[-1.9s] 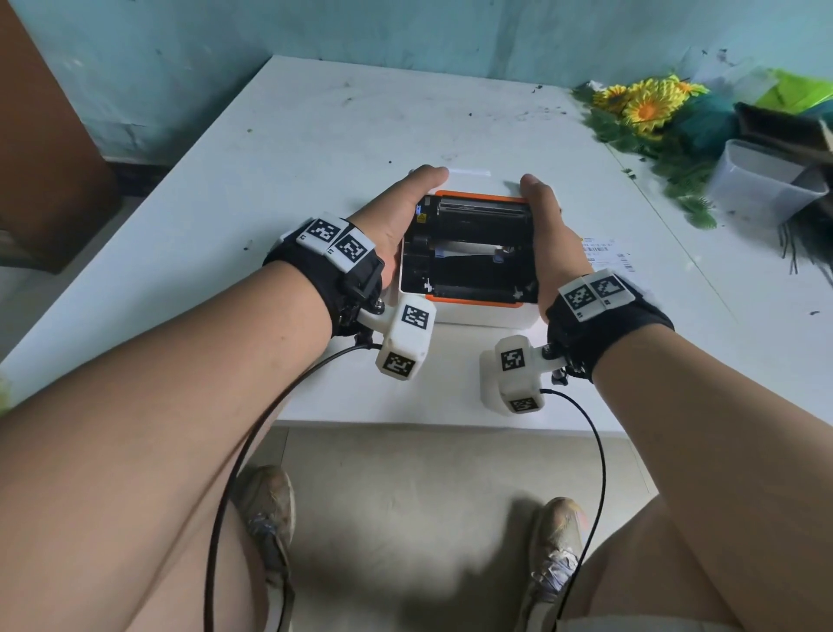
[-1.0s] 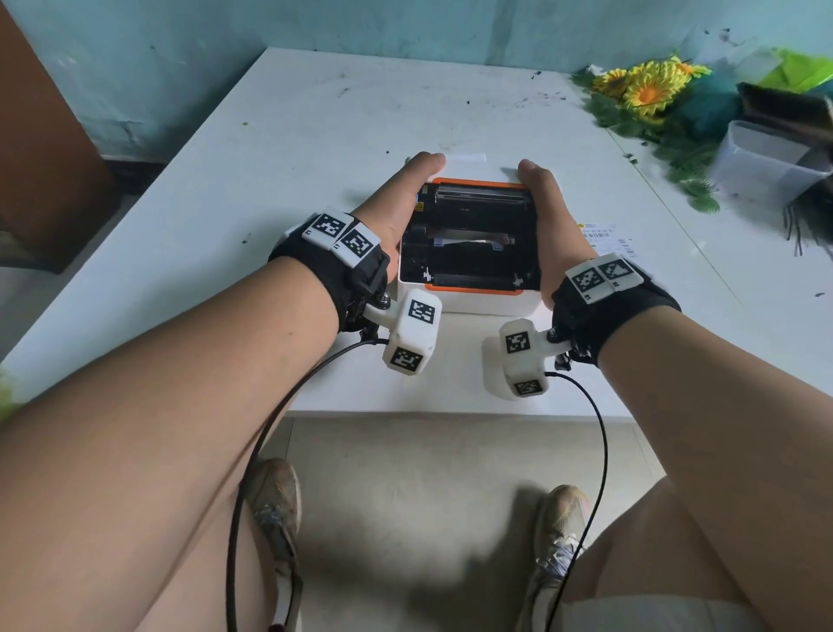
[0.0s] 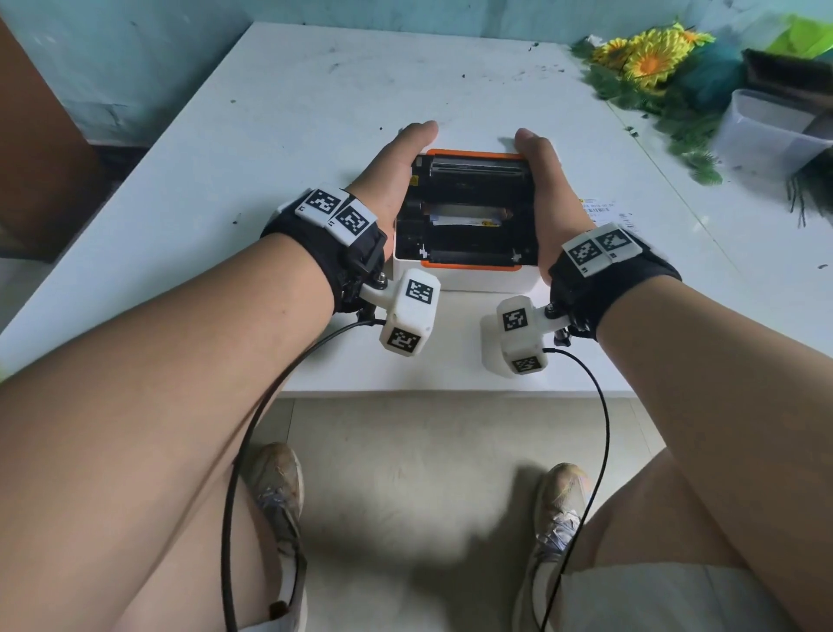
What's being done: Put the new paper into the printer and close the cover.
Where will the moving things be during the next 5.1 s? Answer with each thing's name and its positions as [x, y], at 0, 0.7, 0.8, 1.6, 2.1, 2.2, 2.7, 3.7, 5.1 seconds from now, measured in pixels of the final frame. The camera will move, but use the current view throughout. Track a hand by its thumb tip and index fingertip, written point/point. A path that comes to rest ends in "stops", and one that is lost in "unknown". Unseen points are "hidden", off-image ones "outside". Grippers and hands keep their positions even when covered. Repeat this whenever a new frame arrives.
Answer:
white label paper strip: [466, 214] [468, 224] [469, 224] [470, 227] [470, 230] [471, 229] [472, 229] [469, 229] [474, 243]
left hand: [438, 128]/[442, 150] [439, 140]/[444, 168] [450, 128]/[444, 165] [423, 120]/[431, 182] [427, 133]/[436, 184] [425, 133]/[428, 188] stops
right hand: [515, 132]/[484, 180] [514, 145]/[500, 185] [514, 142]/[495, 186] [516, 145]/[496, 192] [519, 142]/[496, 186] [519, 144]/[495, 187] [509, 143]/[496, 190] [507, 130]/[492, 181] [507, 143]/[500, 192]

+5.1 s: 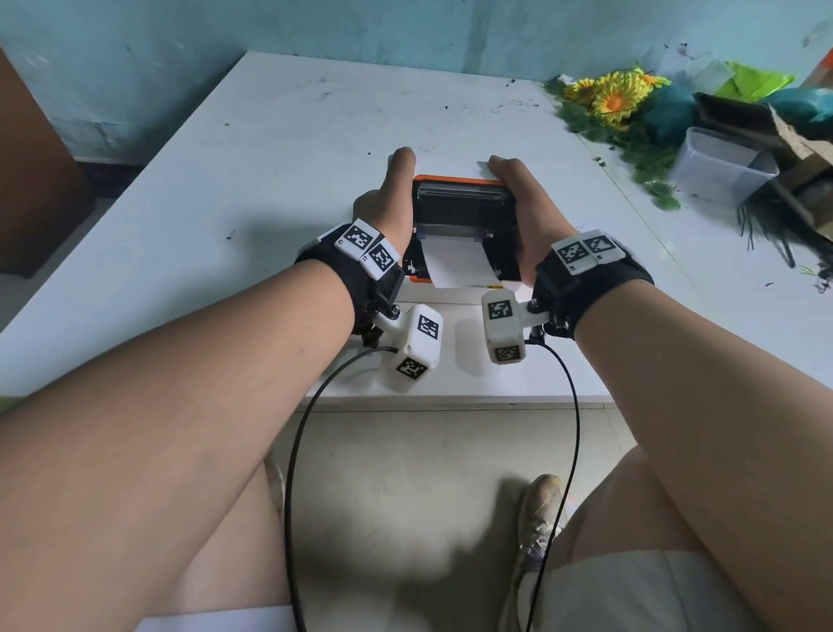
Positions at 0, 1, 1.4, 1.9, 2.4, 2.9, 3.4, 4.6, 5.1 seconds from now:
white and orange label printer: [462, 232] [458, 231] [456, 232] [456, 233] [453, 231] [451, 232] [453, 236] [451, 250] [450, 254]
white label paper strip: [457, 259] [455, 263] [452, 265] [451, 267] [451, 285] [448, 275] [453, 283] stops
left hand: [407, 157]/[418, 208] [427, 156]/[426, 197] [418, 159]/[427, 199] [426, 146]/[429, 197] [452, 294]/[379, 210] [465, 273]/[393, 214] [414, 178]/[411, 199] [417, 192]/[425, 208] [417, 223]/[409, 198]
right hand: [486, 170]/[480, 213] [479, 166]/[470, 209] [482, 171]/[467, 211] [480, 172]/[469, 209] [482, 173]/[472, 209] [476, 172]/[468, 209] [482, 177]/[480, 205] [496, 224]/[491, 203] [496, 257]/[492, 211]

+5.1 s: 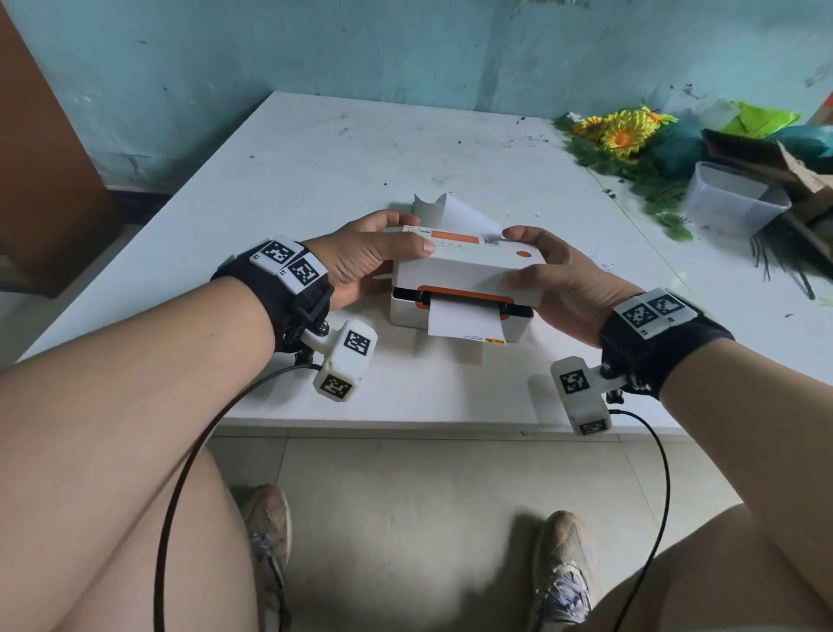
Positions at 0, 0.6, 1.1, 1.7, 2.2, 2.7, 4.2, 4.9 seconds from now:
white and orange label printer: [465, 280] [464, 282] [467, 280] [462, 261] [446, 256] stops
left hand: [433, 250]/[425, 225] [446, 250]/[440, 245] [454, 252]/[438, 235] [439, 215]/[404, 217] [445, 211]/[398, 218] [419, 211]/[392, 201] [413, 219]/[396, 198] [390, 221]/[390, 204]
right hand: [511, 284]/[505, 239] [505, 288]/[501, 238] [509, 294]/[500, 232] [491, 257]/[503, 216] [476, 226]/[490, 212] [471, 225]/[480, 206] [490, 231]/[490, 232] [491, 231]/[479, 236]

